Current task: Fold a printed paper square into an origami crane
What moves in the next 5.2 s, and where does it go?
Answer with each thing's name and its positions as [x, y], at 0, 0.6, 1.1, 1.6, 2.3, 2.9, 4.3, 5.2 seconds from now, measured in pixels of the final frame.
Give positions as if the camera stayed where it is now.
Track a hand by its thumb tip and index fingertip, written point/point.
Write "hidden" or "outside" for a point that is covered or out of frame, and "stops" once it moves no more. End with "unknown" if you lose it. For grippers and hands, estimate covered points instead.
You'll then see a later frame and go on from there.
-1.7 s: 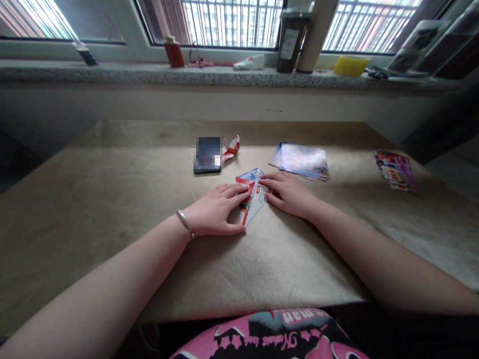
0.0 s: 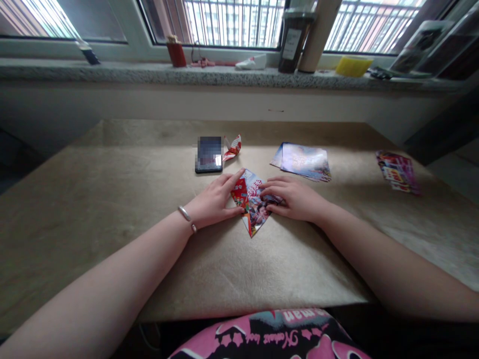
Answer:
printed paper square: [254, 200] [253, 196] [251, 195] [251, 196] [251, 196] [251, 195] [251, 183] [249, 191]
left hand: [244, 209]/[245, 171] [238, 191]/[240, 185] [241, 200]/[237, 201] [239, 209]/[243, 201] [230, 207]/[229, 200] [223, 199]/[231, 195] [224, 188]/[222, 189] [237, 206]/[244, 205]
right hand: [268, 208]/[261, 199] [271, 201]/[264, 195] [269, 201]/[261, 196] [266, 208]/[256, 205] [281, 203]/[273, 200] [281, 196]/[276, 197] [278, 189]/[276, 186] [279, 198]/[274, 200]

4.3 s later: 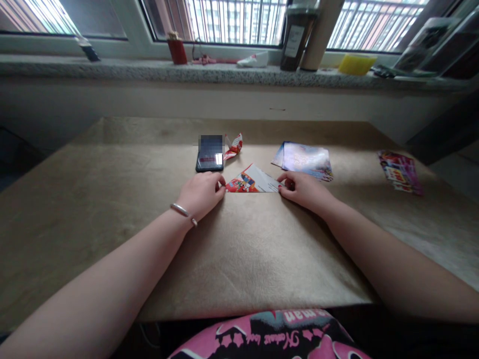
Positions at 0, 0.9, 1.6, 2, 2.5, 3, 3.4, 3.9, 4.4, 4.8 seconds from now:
printed paper square: [252, 182] [250, 190] [250, 189] [249, 191] [249, 186] [250, 182] stops
left hand: [225, 187]/[223, 188] [238, 205]/[245, 204] [239, 201]/[245, 200] [232, 205]/[241, 200] [240, 208]/[245, 198] [239, 210]/[236, 206] [246, 200]/[240, 204] [242, 192]/[235, 197] [240, 192]/[233, 194] [242, 195]/[243, 192]
right hand: [279, 189]/[278, 185] [281, 198]/[275, 200] [270, 208]/[262, 207] [268, 210]/[265, 209] [270, 203]/[267, 204] [271, 199]/[269, 203] [267, 201]/[264, 205] [271, 199]/[264, 199] [265, 201]/[259, 200] [268, 198]/[261, 195]

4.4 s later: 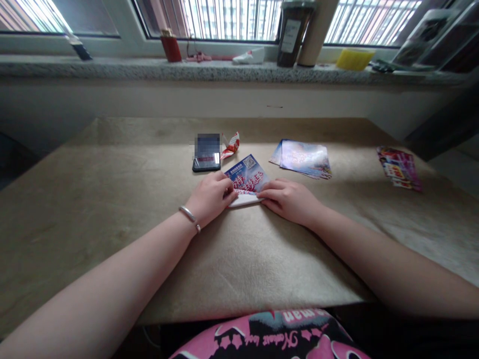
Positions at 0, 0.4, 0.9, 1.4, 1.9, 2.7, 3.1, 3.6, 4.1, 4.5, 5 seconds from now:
left hand: [237, 193]/[231, 194] [239, 196]/[240, 192] [239, 203]/[240, 199] [240, 201]/[241, 195] [239, 201]/[241, 193] [242, 200]/[246, 193] [242, 200]/[246, 194] [249, 207]/[253, 195] [251, 211]/[254, 195] [251, 214]/[258, 197] [250, 214]/[256, 199]

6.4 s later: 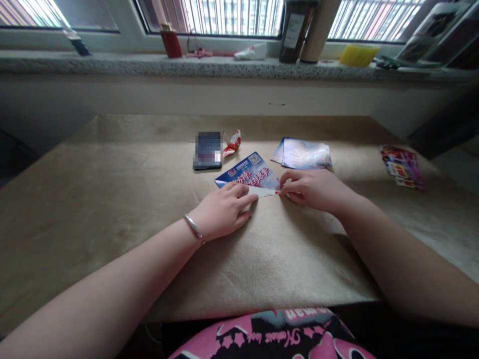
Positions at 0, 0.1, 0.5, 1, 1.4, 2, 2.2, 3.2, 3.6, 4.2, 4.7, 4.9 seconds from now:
left hand: [252, 213]/[258, 200] [252, 213]/[258, 200] [252, 213]/[258, 199] [252, 213]/[258, 199] [252, 213]/[258, 199] [253, 213]/[259, 199] [254, 212]/[261, 199] [250, 211]/[252, 202] [239, 208]/[244, 203] [233, 208]/[234, 208] [231, 203]/[233, 208] [231, 204]/[237, 204]
right hand: [289, 192]/[282, 196] [290, 192]/[282, 196] [296, 190]/[287, 195] [300, 190]/[290, 196] [300, 188]/[292, 194] [273, 201]/[263, 201] [271, 200]/[263, 201] [272, 199]/[263, 201] [272, 199]/[262, 200] [274, 199]/[263, 200] [271, 198]/[263, 200] [268, 201]/[259, 202]

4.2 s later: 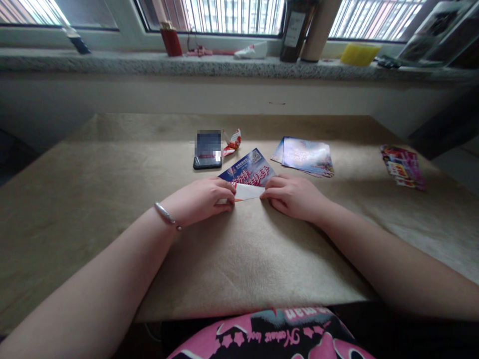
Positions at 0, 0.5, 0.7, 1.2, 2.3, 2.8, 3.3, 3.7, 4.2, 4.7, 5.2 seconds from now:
printed paper square: [250, 177] [250, 177] [250, 177] [250, 177] [252, 177] [261, 190] [260, 192] [258, 192] [254, 196] [250, 189] [252, 189]
left hand: [232, 207]/[234, 208] [230, 203]/[232, 207] [230, 204]/[236, 203] [230, 206]/[232, 209] [235, 202]/[236, 200] [241, 209]/[246, 201] [240, 200]/[243, 199] [240, 198]/[242, 194] [239, 201]/[243, 186] [241, 208]/[245, 191] [241, 207]/[246, 196]
right hand: [273, 198]/[262, 200] [271, 197]/[262, 200] [267, 201]/[258, 202] [275, 197]/[266, 200] [300, 184]/[292, 191] [287, 182]/[277, 179] [279, 193]/[274, 194] [279, 200]/[271, 195] [274, 209]/[264, 201] [271, 214]/[259, 202] [275, 203]/[263, 199]

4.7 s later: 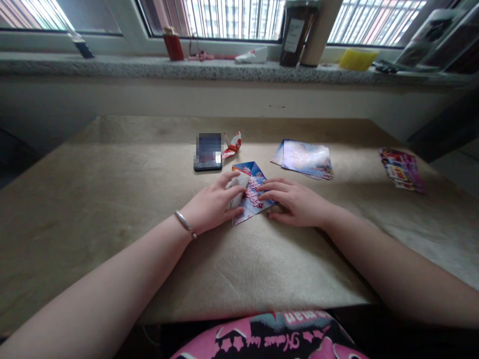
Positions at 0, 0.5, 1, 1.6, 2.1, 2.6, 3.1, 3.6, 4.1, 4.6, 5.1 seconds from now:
printed paper square: [251, 191] [253, 191] [258, 191] [269, 191] [272, 190] stops
left hand: [242, 210]/[246, 193] [242, 209]/[247, 198] [242, 207]/[244, 200] [244, 207]/[245, 203] [246, 205]/[249, 203] [247, 210]/[257, 205] [249, 210]/[257, 203] [249, 211]/[258, 204] [252, 210]/[260, 202] [249, 210]/[255, 204] [253, 210]/[252, 205]
right hand: [271, 216]/[259, 204] [275, 205]/[264, 202] [273, 205]/[269, 208] [274, 199]/[274, 203] [277, 191]/[277, 196] [280, 189]/[284, 195] [281, 189]/[283, 192] [277, 187]/[280, 189] [263, 195]/[267, 196] stops

